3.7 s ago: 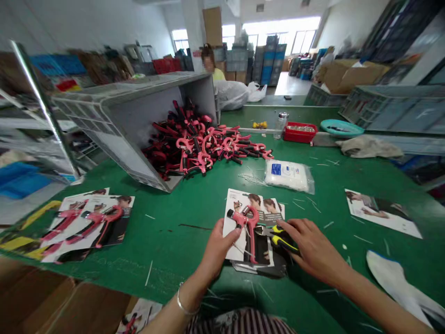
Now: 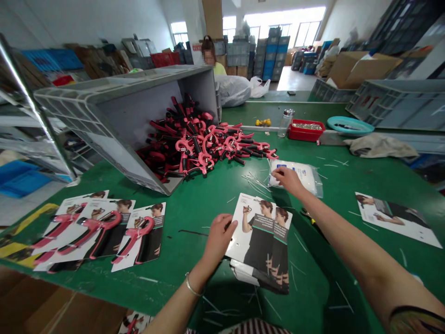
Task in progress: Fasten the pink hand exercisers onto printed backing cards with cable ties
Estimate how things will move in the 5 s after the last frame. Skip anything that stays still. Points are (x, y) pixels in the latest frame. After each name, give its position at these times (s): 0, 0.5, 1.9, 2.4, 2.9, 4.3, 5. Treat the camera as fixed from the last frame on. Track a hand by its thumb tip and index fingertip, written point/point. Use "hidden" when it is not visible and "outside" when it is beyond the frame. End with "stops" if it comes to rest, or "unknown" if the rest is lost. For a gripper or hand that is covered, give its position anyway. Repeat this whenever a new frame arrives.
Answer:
printed backing card: (252, 232) (229, 234) (236, 237) (230, 237) (223, 226) (251, 237) (260, 239)
white cable tie: (271, 173) (244, 214) (250, 225) (236, 234) (229, 225) hidden hidden
white cable tie: hidden hidden hidden hidden hidden (259, 191) (310, 214)
left hand: (236, 222)/(238, 220) (209, 227)/(213, 224) (229, 241)/(231, 236) (229, 253)/(232, 244) (222, 234)/(222, 225) (241, 242)/(240, 234) (231, 226)/(233, 225)
right hand: (273, 174)/(273, 175) (239, 218)/(238, 219) (246, 229)/(244, 228) (243, 235)/(239, 228) (233, 230)/(228, 224) (261, 194)/(263, 194) (308, 194)/(304, 196)

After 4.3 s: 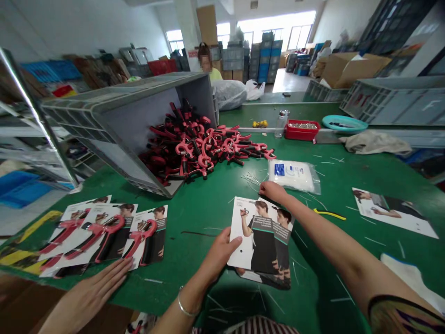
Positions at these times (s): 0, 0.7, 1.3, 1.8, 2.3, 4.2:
printed backing card: (252, 235) (261, 235) (255, 250) (242, 245) (241, 249) (249, 231)
white cable tie: (258, 190) (306, 208) (255, 220) (245, 217) (235, 226) (219, 219)
left hand: (242, 239)/(241, 231) (232, 223)/(234, 222) (243, 228)/(244, 228) (222, 218)/(229, 222) (221, 239)/(221, 237) (223, 228)/(223, 223)
right hand: (260, 193)/(262, 192) (304, 189)/(300, 191) (258, 218)/(255, 220) (241, 222)/(238, 223) (238, 226)/(233, 227) (285, 213)/(279, 205)

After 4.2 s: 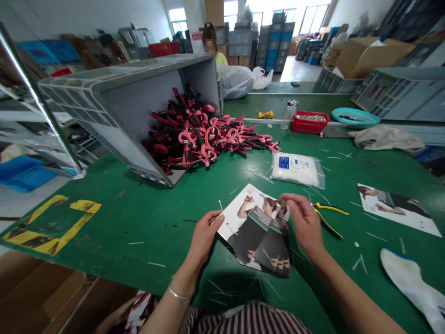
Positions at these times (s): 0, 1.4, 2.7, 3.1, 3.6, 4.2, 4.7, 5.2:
printed backing card: (252, 223) (231, 216) stops
pink and black hand exerciser: hidden (206, 153) (235, 209) stops
white cable tie: (222, 209) (224, 229) (224, 229) (224, 229) (224, 229) (224, 229) (224, 229) hidden
left hand: (226, 218)/(226, 214) (211, 156)/(208, 155) (234, 200)/(236, 197) (234, 204)/(236, 203) (233, 203)/(234, 203) (232, 204)/(234, 203) (233, 202)/(232, 205) (244, 229)/(237, 217)
right hand: (289, 206)/(283, 197) (278, 210)/(275, 202) (238, 215)/(234, 214) (236, 209)/(236, 214) (235, 211)/(235, 215) (235, 211)/(235, 213) (236, 206)/(233, 204) (241, 207)/(238, 204)

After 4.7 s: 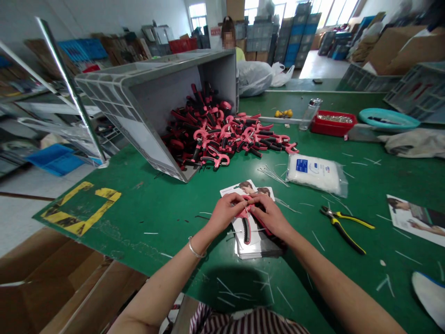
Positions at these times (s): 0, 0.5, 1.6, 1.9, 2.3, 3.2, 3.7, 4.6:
yellow and black cutting pliers: (343, 225) (343, 225) (343, 225) (343, 225) (343, 225) (343, 225) (343, 225) (326, 223)
printed backing card: (250, 222) (250, 222) (250, 222) (250, 222) (250, 222) (250, 222) (258, 202) (246, 204)
pink and black hand exerciser: (248, 209) (249, 207) (252, 204) (252, 203) (252, 203) (252, 204) (255, 196) (243, 200)
white cable tie: (239, 232) hidden (254, 219) (255, 220) (255, 220) (255, 222) hidden hidden
left hand: (248, 203)/(246, 206) (258, 232)/(251, 219) (253, 222)/(254, 218) (254, 223)/(252, 216) (253, 223)/(249, 216) (251, 224)/(253, 218) (245, 222)/(243, 211) (237, 200)/(233, 187)
right hand: (250, 207)/(247, 204) (256, 209)/(252, 206) (261, 219)/(254, 219) (260, 220)/(258, 220) (259, 220)/(259, 223) (256, 225)/(256, 225) (265, 212)/(263, 216) (329, 224)/(319, 226)

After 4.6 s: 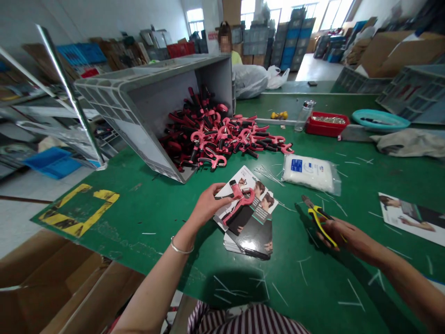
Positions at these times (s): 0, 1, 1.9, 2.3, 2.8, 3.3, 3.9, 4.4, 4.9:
yellow and black cutting pliers: (319, 220) (292, 231) (264, 223) (263, 225) (320, 210) (320, 220) stops
printed backing card: (238, 200) (266, 196) (239, 186) (243, 187) hidden hidden hidden hidden hidden
pink and black hand exerciser: (238, 199) (265, 201) (239, 185) (243, 186) hidden hidden hidden hidden hidden
printed backing card: (256, 221) (256, 221) (256, 221) (256, 221) (256, 221) (256, 221) (250, 198) (253, 215) (233, 216)
white cable tie: hidden hidden hidden hidden hidden hidden (276, 172) (284, 186) (250, 200)
left hand: (232, 199)/(229, 186) (255, 212)/(259, 187) (237, 199)/(232, 191) (240, 203)/(231, 191) unknown
right hand: (322, 221)/(313, 224) (292, 232)/(273, 229) (270, 232)/(264, 207) (264, 234)/(259, 223) (316, 215)/(323, 212) (293, 192)/(290, 191) (281, 173)/(280, 175) (287, 195)/(285, 200) (244, 204)/(243, 206)

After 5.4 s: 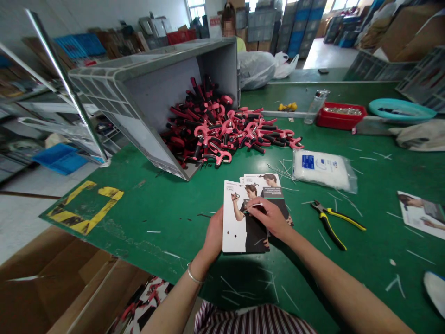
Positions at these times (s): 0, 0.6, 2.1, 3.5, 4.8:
printed backing card: (245, 218) (246, 221) (250, 213) (279, 257) (281, 271)
white cable tie: hidden hidden (312, 203) (271, 212) (255, 228)
left hand: (238, 219)/(236, 211) (242, 225)/(243, 224) (228, 210)/(226, 204) (245, 240)/(251, 243) (251, 242)/(254, 238)
right hand: (250, 210)/(248, 210) (254, 212)/(250, 214) (309, 191)/(312, 195) (264, 217)/(266, 218) (259, 227)/(257, 226)

